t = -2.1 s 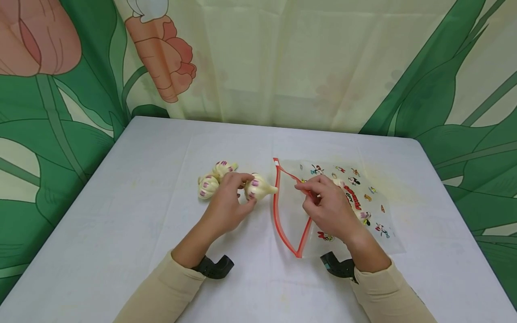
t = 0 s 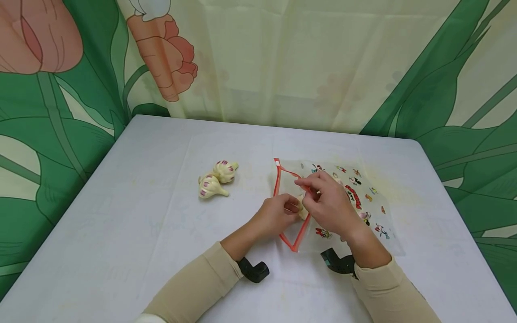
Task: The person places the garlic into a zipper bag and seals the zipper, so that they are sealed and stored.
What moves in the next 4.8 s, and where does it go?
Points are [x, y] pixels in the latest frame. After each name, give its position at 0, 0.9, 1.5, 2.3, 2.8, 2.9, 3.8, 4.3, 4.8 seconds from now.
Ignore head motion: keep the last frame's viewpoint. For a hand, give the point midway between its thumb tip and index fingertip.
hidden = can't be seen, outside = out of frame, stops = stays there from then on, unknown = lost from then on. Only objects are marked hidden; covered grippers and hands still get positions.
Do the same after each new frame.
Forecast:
white garlic bulb with purple marks: [301, 208] [302, 201] [303, 195] stops
white garlic bulb with purple marks: [210, 187] [210, 187] [210, 187] [210, 187] [211, 185] [211, 185] [213, 189] [223, 191] [236, 192]
left hand: [304, 212] [309, 207] [288, 204] [235, 189] [217, 186] [215, 185] [216, 189] [218, 192] [225, 194]

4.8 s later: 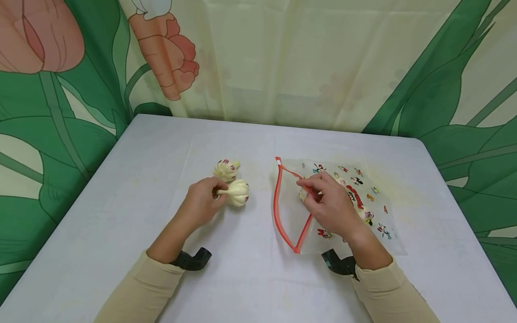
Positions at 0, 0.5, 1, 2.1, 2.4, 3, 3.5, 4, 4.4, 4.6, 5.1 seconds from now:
white garlic bulb with purple marks: [238, 192] [254, 191] [284, 197] [302, 204] hidden hidden hidden [304, 203] stops
left hand: [227, 193] [242, 194] [272, 199] [297, 203] [306, 203] [309, 206] [311, 206] [304, 200] [282, 192] [260, 186] [229, 176]

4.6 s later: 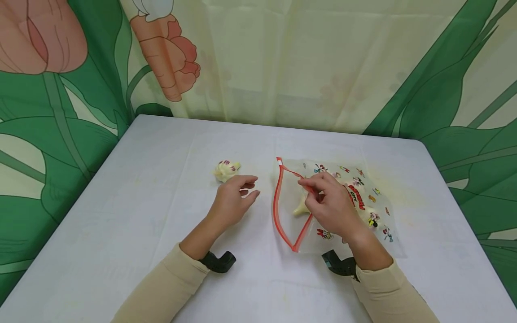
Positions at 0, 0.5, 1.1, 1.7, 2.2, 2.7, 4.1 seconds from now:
white garlic bulb with purple marks: [227, 170] [227, 170] [228, 170] [229, 171] [240, 177] [265, 192] [297, 208]
left hand: [261, 187] [230, 177] [231, 170] [231, 171] [246, 178] [268, 195] [300, 210]

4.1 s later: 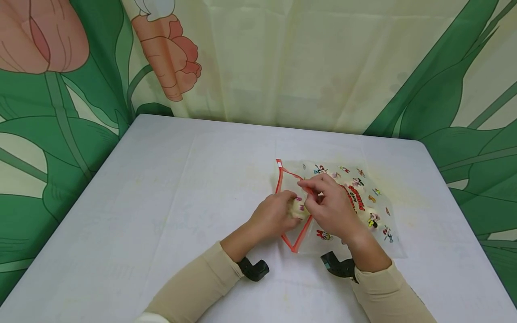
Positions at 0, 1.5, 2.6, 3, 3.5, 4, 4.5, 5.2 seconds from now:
white garlic bulb with purple marks: [297, 208] [304, 198] hidden hidden hidden hidden hidden hidden
clear cartoon-printed bag with red zipper: [339, 206] [339, 207] [339, 207] [340, 207] [339, 207] [336, 208] [333, 196] [317, 176]
left hand: [301, 209] [312, 202] [292, 191] [279, 172] [281, 165] [279, 164] [273, 163] [262, 171]
right hand: [307, 191] [307, 190] [306, 191] [305, 193] [305, 196] [299, 201] [306, 194] [318, 180]

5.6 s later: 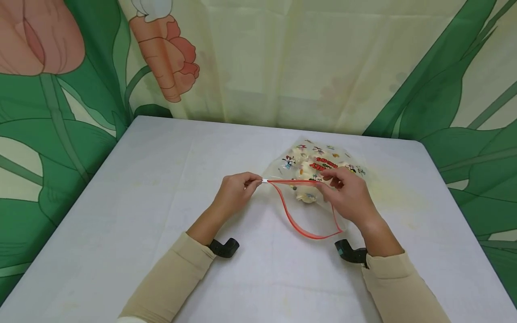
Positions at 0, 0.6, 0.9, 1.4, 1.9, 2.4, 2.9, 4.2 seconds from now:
right hand: [321, 180] [275, 190] [274, 191] [289, 196] [308, 202] [321, 207] [332, 211] [343, 218]

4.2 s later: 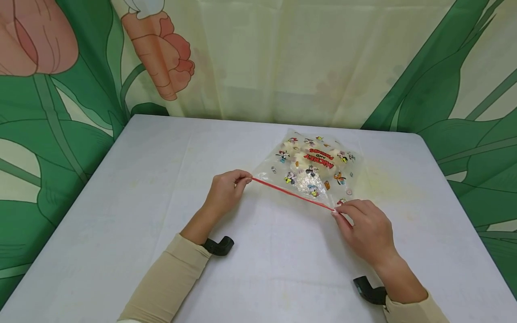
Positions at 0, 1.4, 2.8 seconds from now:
right hand: [339, 213] [360, 226] unknown

